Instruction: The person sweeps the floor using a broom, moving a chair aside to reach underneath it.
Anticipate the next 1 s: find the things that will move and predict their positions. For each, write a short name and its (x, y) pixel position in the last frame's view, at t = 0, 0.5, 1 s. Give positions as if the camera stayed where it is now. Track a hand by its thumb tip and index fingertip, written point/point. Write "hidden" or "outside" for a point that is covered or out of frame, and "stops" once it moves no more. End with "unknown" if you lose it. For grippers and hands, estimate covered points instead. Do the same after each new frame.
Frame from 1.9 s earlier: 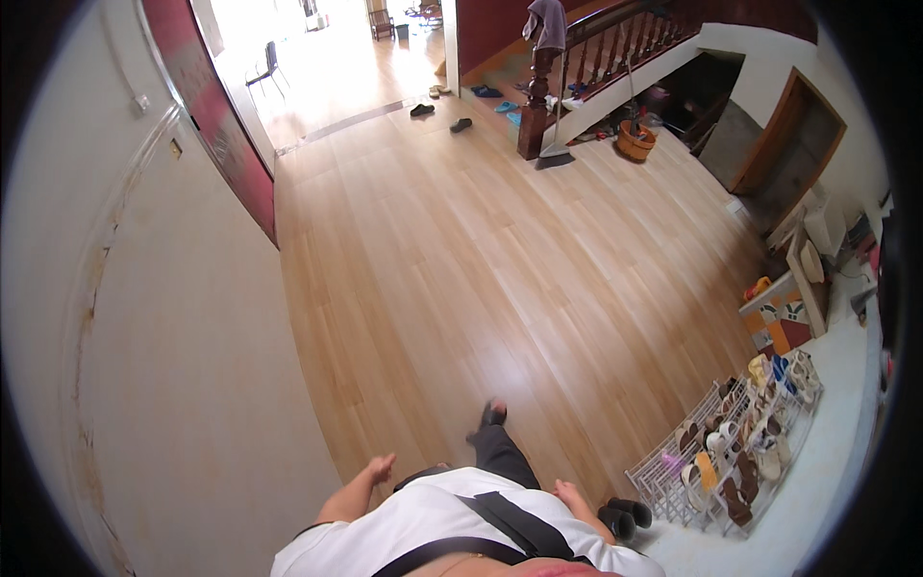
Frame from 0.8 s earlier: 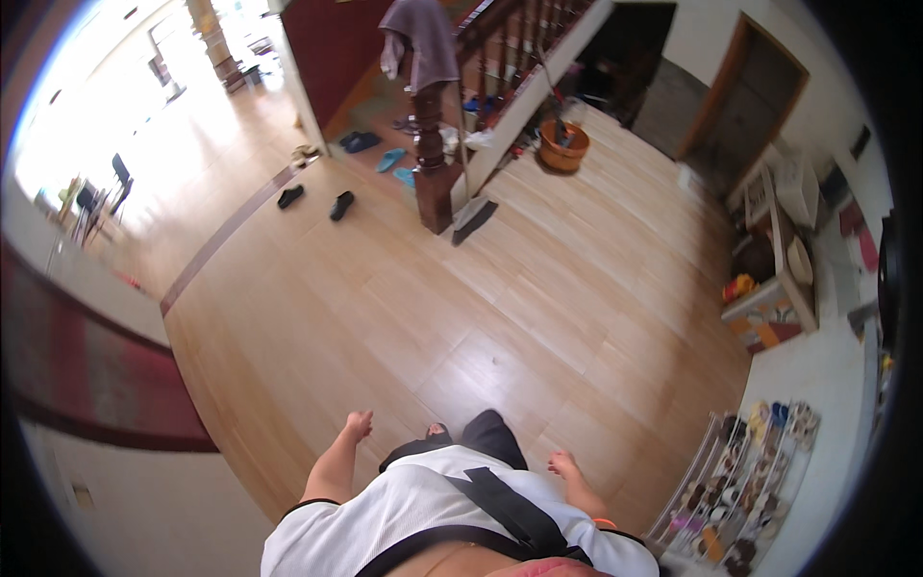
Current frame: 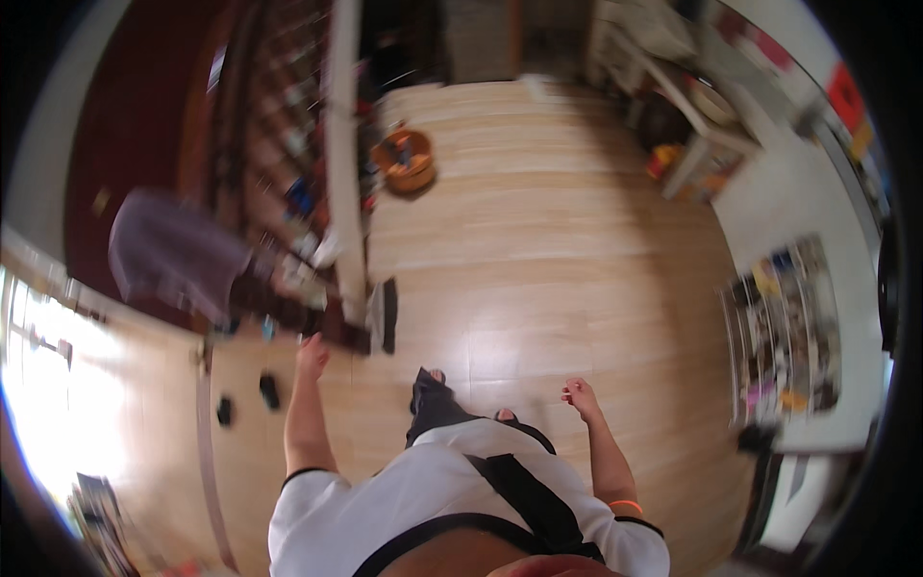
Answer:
gray long-handled broom: (346, 317) (327, 288) (446, 325)
left hand: (315, 336)/(315, 338) (280, 248)/(290, 254) (505, 344)/(489, 334)
right hand: (568, 382)/(566, 385) (486, 448)/(477, 457) (518, 388)/(546, 376)

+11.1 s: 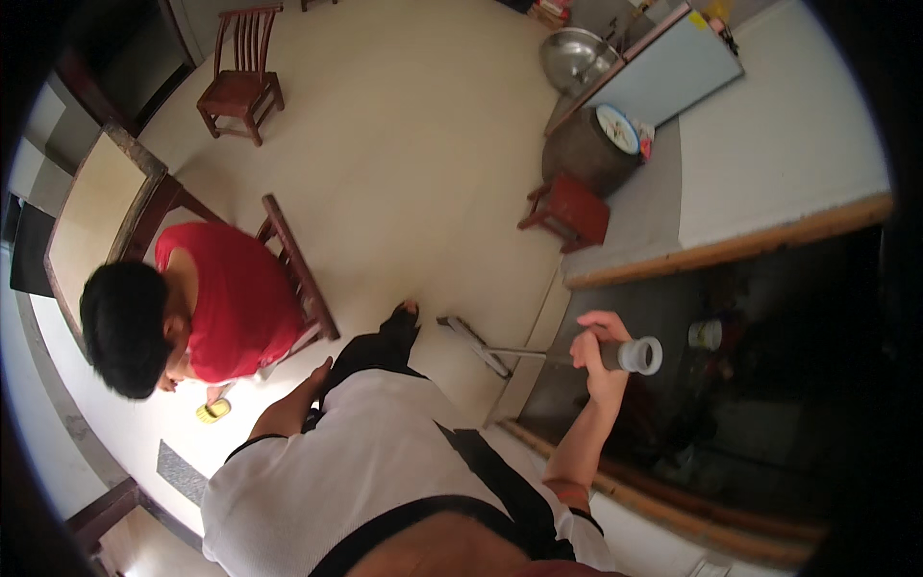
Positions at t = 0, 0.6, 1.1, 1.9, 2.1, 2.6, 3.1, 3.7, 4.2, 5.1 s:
gray long-handled broom: (526, 353) (576, 168) (596, 87) (563, 5) (551, 3) (541, 5) (534, 1) (531, 5) outside outside
left hand: (340, 340)/(348, 353) (383, 276)/(378, 294) (431, 202)/(428, 218) (528, 2)/(534, 10) outside/(554, 3) outside outside outside outside outside
right hand: (587, 329)/(585, 320) (629, 161)/(630, 158) (633, 61)/(635, 62) (558, 8)/(561, 2) (546, 14)/(542, 1) (530, 21)/(525, 28) (522, 22)/(528, 23) (521, 27)/(523, 27) (488, 26)/(489, 28) (494, 24)/(494, 25)

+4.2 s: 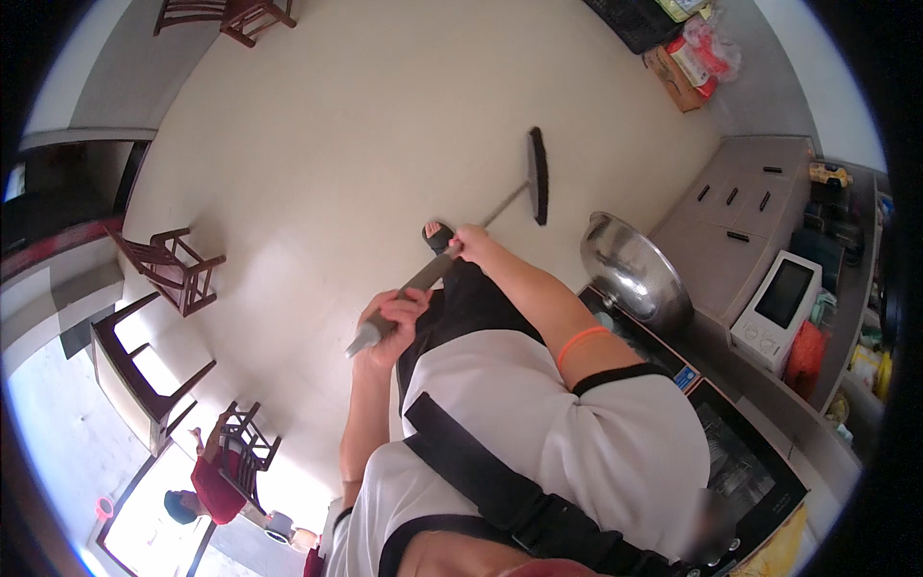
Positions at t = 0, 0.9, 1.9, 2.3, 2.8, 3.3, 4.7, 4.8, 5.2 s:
gray long-handled broom: (485, 224) (385, 367) (657, 190) (638, 156) (586, 89) (698, 107) (562, 41) (558, 32) (580, 14)
left hand: (391, 294)/(426, 292) (405, 502)/(417, 475) (637, 210)/(645, 220) (632, 162)/(640, 172) (640, 148)/(641, 149) (692, 87)/(699, 104) (673, 77)/(660, 68) (656, 67)/(646, 63) (582, 4)/(592, 11)
right hand: (459, 231)/(461, 231) (382, 374)/(382, 373) (621, 188)/(625, 189) (584, 171)/(585, 168) (517, 123)/(519, 124) (652, 113)/(650, 114) (527, 92)/(531, 96) (526, 73)/(533, 79) (560, 36)/(563, 36)

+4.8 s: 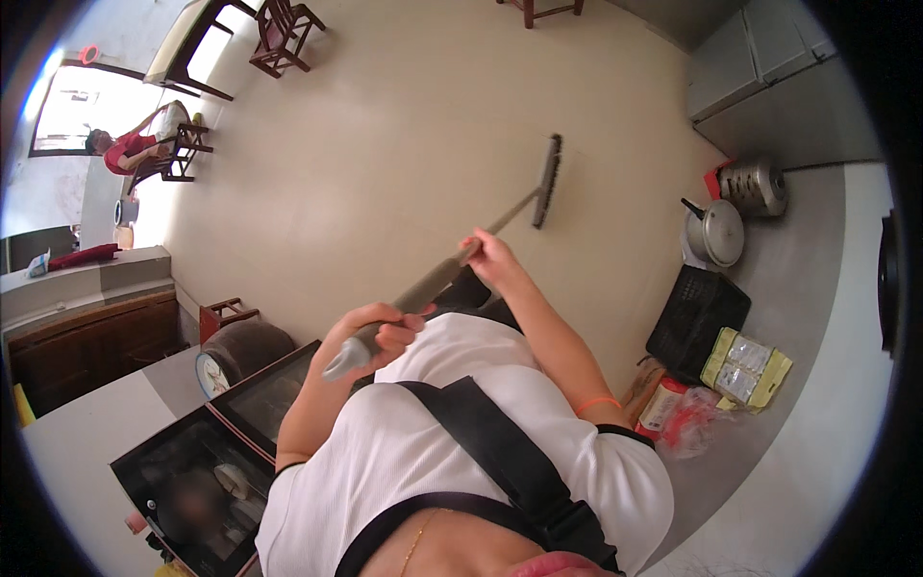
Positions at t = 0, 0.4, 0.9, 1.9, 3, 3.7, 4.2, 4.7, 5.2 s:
gray long-handled broom: (493, 229) (579, 254) (523, 171) (525, 114) (499, 34) outside (642, 41) outside outside
left hand: (400, 311)/(436, 310) (527, 235)/(533, 250) (432, 155)/(462, 169) (424, 113)/(460, 130) outside/(449, 6) outside outside outside outside
right hand: (479, 229)/(475, 236) (576, 253)/(576, 255) (501, 201)/(497, 200) (509, 148)/(508, 149) (473, 79)/(470, 79) (541, 16)/(537, 17) (609, 80)/(609, 79) (506, 27)/(503, 29) (570, 2)/(570, 2)

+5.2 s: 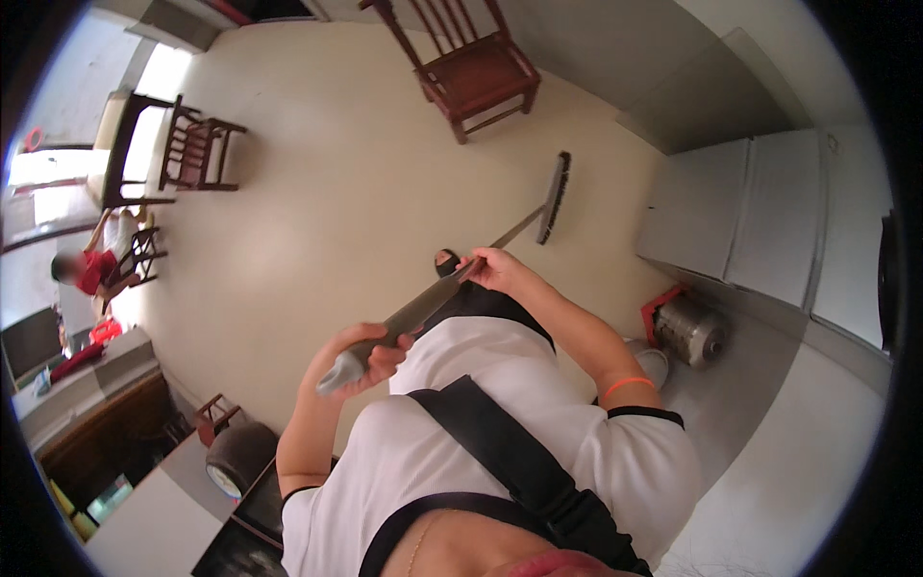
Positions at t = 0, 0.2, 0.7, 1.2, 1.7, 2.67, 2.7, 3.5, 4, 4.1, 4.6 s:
gray long-handled broom: (499, 244) (570, 234) (627, 183) (624, 158) (606, 146) (417, 235) (407, 239) (391, 212) (274, 241) (261, 240) (325, 210)
left hand: (383, 329)/(414, 332) (490, 267)/(502, 275) (589, 174)/(599, 188) (604, 201)/(610, 208) (593, 179)/(601, 184) (380, 356)/(409, 342) (373, 361)/(402, 346) (315, 291)/(340, 283) (235, 317)/(256, 305) (215, 331)/(242, 315) (232, 278)/(254, 277)
right hand: (474, 254)/(473, 256) (544, 238)/(544, 240) (594, 198)/(594, 199) (594, 186)/(596, 188) (579, 176)/(581, 179) (415, 271)/(415, 272) (409, 273)/(408, 274) (407, 224)/(407, 226) (302, 265)/(303, 268) (292, 265)/(294, 269) (364, 220)/(366, 222)

